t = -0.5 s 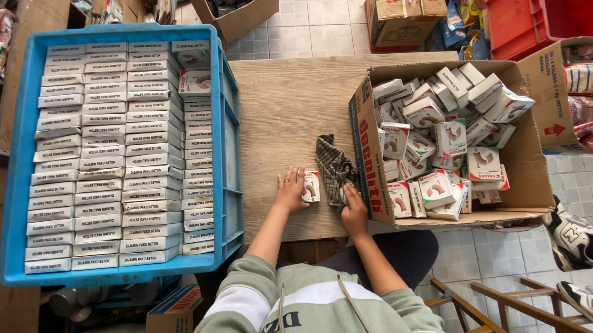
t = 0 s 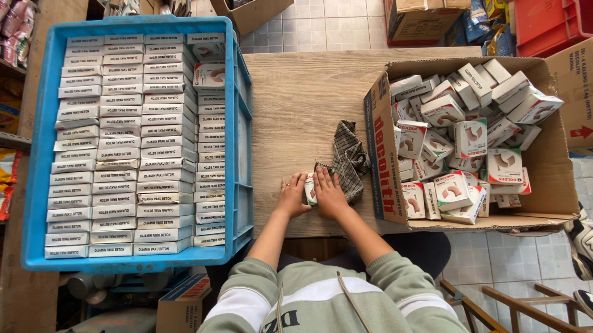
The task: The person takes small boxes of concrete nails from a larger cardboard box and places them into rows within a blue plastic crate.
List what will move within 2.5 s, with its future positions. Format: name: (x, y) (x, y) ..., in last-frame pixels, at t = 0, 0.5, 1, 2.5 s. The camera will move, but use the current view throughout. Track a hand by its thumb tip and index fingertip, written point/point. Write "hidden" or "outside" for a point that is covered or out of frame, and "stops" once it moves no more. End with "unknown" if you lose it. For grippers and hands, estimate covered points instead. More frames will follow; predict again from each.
right hand: (324, 208)/(314, 175) (315, 214)/(304, 184) (320, 214)/(302, 189) (332, 207)/(318, 188)

